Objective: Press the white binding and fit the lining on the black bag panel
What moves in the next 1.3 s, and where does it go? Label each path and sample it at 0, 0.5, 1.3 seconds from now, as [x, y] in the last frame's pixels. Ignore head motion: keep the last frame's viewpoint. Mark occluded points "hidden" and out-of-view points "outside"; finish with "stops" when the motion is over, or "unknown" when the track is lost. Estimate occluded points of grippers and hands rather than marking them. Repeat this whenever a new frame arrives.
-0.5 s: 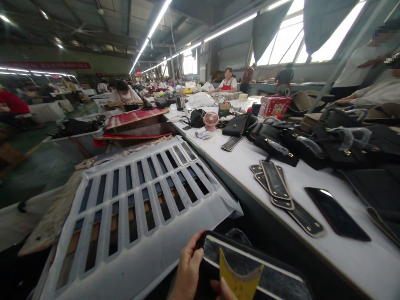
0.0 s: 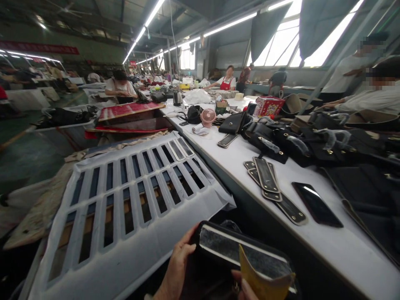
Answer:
black bag panel with white binding: [247, 257] [241, 248] [236, 243]
yellow scraper card: hidden [224, 259] [218, 247]

